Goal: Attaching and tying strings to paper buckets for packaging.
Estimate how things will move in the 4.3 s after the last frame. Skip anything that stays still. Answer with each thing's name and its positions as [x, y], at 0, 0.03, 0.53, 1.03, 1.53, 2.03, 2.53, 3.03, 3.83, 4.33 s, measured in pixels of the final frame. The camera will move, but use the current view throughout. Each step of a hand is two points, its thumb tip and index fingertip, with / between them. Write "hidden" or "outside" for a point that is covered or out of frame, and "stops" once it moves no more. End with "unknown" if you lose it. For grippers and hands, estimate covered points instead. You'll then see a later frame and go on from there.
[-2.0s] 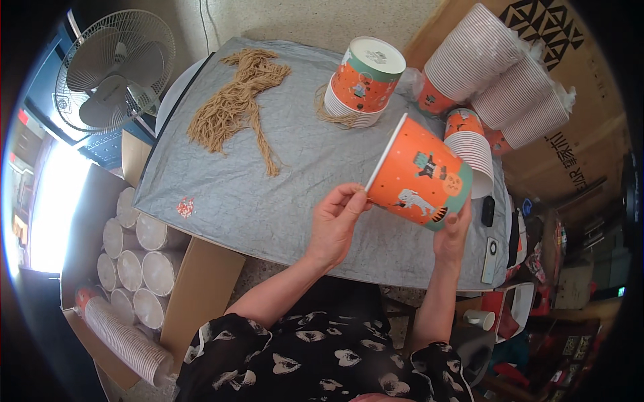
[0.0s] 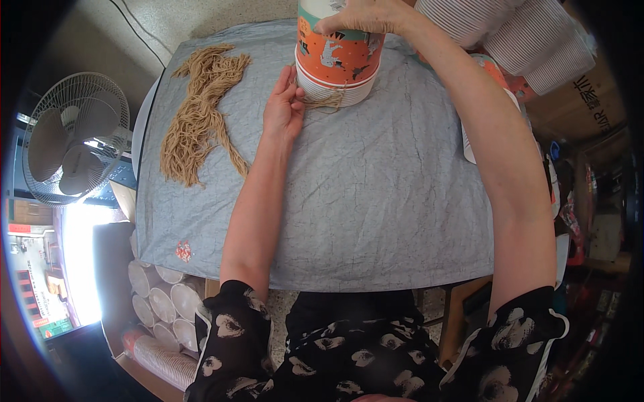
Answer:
orange paper bucket: [512, 163] [512, 163] [512, 163] [512, 163] [509, 159] [511, 165] [459, 238] [389, 243] [357, 264] [356, 266]
left hand: [294, 84]/[288, 67] [295, 84]/[288, 67] [296, 88]/[288, 69] [293, 106]/[287, 98] [479, 138]/[476, 131] [478, 154]/[478, 150] [408, 189]/[405, 183] [327, 201]/[346, 201] [342, 217]/[344, 204] [346, 218]/[349, 212]
right hand: [321, 27]/outside [321, 28]/outside [319, 34]/outside [398, 119]/[404, 102] [516, 154]/[523, 149] [516, 162]/[520, 157] [466, 282]/[480, 200] [388, 295]/[432, 211] [359, 312]/[414, 244] [358, 314]/[414, 255]

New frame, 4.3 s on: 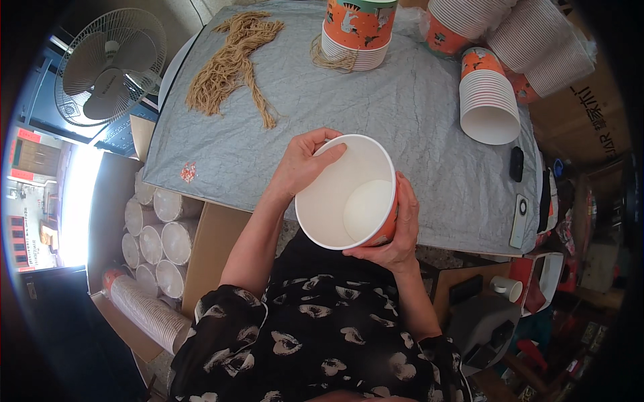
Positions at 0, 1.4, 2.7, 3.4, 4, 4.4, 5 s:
orange paper bucket: [347, 192] [349, 189] [398, 154] [390, 134] stops
piece of twine: hidden hidden hidden hidden hidden [265, 111] [367, 243]
left hand: [344, 148]/[347, 146] [346, 146]/[348, 146] [209, 147]/[213, 146] [193, 161]/[188, 167] [282, 121]/[278, 116] [279, 129]/[276, 128] [389, 278]/[385, 275]
right hand: [343, 249]/[402, 182] [346, 246]/[405, 177] [415, 205]/[435, 191] [426, 184]/[438, 172] [413, 188]/[415, 186] stops

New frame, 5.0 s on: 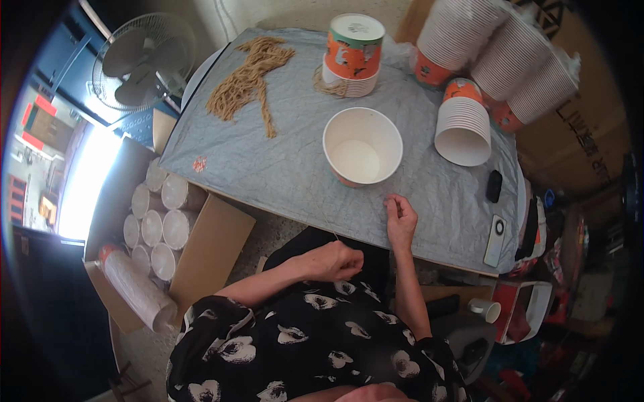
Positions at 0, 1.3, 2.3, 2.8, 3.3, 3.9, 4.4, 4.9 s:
orange paper bucket: [362, 147] [362, 147] [365, 169] [366, 171] [368, 165] [368, 160] [365, 148] [354, 132]
piece of twine: [339, 240] [352, 197] [366, 202] [355, 208] [358, 206] [359, 204] [361, 187] [393, 165]
left hand: [356, 274]/[353, 271] [346, 188]/[342, 199] [332, 208]/[339, 201] [331, 212]/[338, 204] [335, 210]/[343, 201] [338, 208]/[345, 198] [345, 197]/[358, 189] [338, 176]/[351, 171]
right hand: [390, 202]/[387, 200] [360, 201]/[360, 195] [371, 199]/[370, 200] [361, 204]/[361, 205] [363, 202]/[366, 203] [365, 199]/[367, 200] [367, 189]/[368, 187] [431, 153]/[435, 143]

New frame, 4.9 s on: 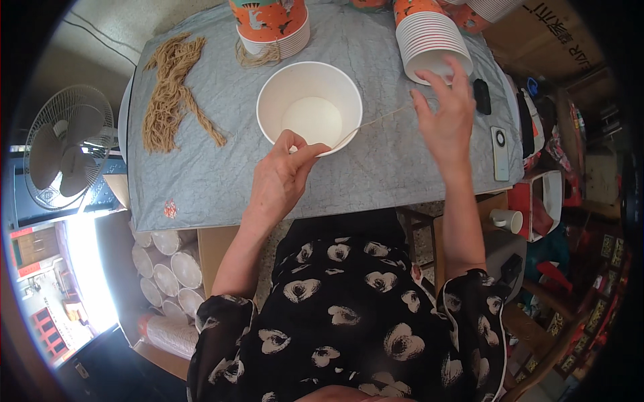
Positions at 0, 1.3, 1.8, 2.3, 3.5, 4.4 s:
orange paper bucket: [310, 108] [302, 104] [296, 97] stops
piece of twine: [370, 123] [343, 147] [363, 144] [366, 135] [346, 134] [334, 133]
left hand: [313, 160]/[325, 150] [308, 158]/[319, 139] [353, 147]/[357, 150] [352, 132]/[365, 127] [336, 139]/[336, 131] [325, 135]/[324, 132]
right hand: [413, 96]/[413, 83] [361, 154]/[357, 147] [374, 146]/[374, 137] [380, 131]/[378, 132] [356, 118]/[350, 126] [344, 149]/[343, 134]

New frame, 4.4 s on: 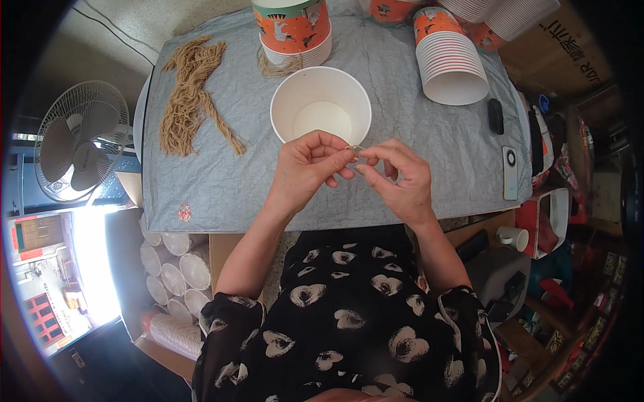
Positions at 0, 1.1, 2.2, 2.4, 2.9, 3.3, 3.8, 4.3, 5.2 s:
piece of twine: [356, 152] [365, 161] [365, 166] [363, 164] [365, 158] [367, 159] [379, 153] [387, 171] [411, 124]
left hand: [347, 153]/[346, 150] [357, 167]/[360, 160] [355, 168]/[351, 166] [356, 166]/[355, 161] [359, 161]/[361, 165] [354, 164]/[368, 160] [370, 163]/[370, 153] [350, 167]/[350, 159] [375, 185]/[377, 181]
right hand: [365, 167]/[365, 153] [375, 156]/[369, 158] [376, 161]/[369, 164] [368, 163]/[363, 160] [375, 156]/[370, 154] [379, 153]/[375, 154] [383, 154]/[381, 153] [424, 182]/[420, 184] [435, 142]/[427, 138]

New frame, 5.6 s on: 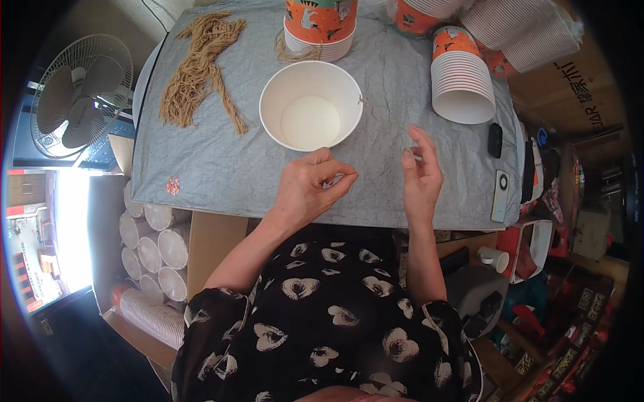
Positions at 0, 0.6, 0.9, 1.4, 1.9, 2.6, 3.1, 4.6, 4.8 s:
orange paper bucket: [311, 106] [311, 106] [311, 106] [338, 119] [333, 151] [334, 142] [335, 124] [333, 119] [333, 119]
piece of twine: [363, 136] [351, 165] [368, 127] [351, 98] [352, 134] [354, 132] [354, 109] [342, 132] [327, 133]
left hand: [350, 176]/[350, 172] [340, 173]/[337, 170] [305, 167]/[302, 154] [306, 164]/[305, 147] [295, 196]/[301, 185] [299, 190]/[303, 180] [326, 179]/[333, 172] [335, 159]/[340, 167] [332, 147]/[345, 151]
right hand: [408, 149]/[405, 132] [357, 171]/[354, 167] [392, 143]/[388, 145] [325, 121]/[324, 124] [331, 179]/[339, 180] [327, 183]/[329, 181] [341, 159]/[335, 153] [354, 181]/[360, 179] [356, 188]/[364, 186]

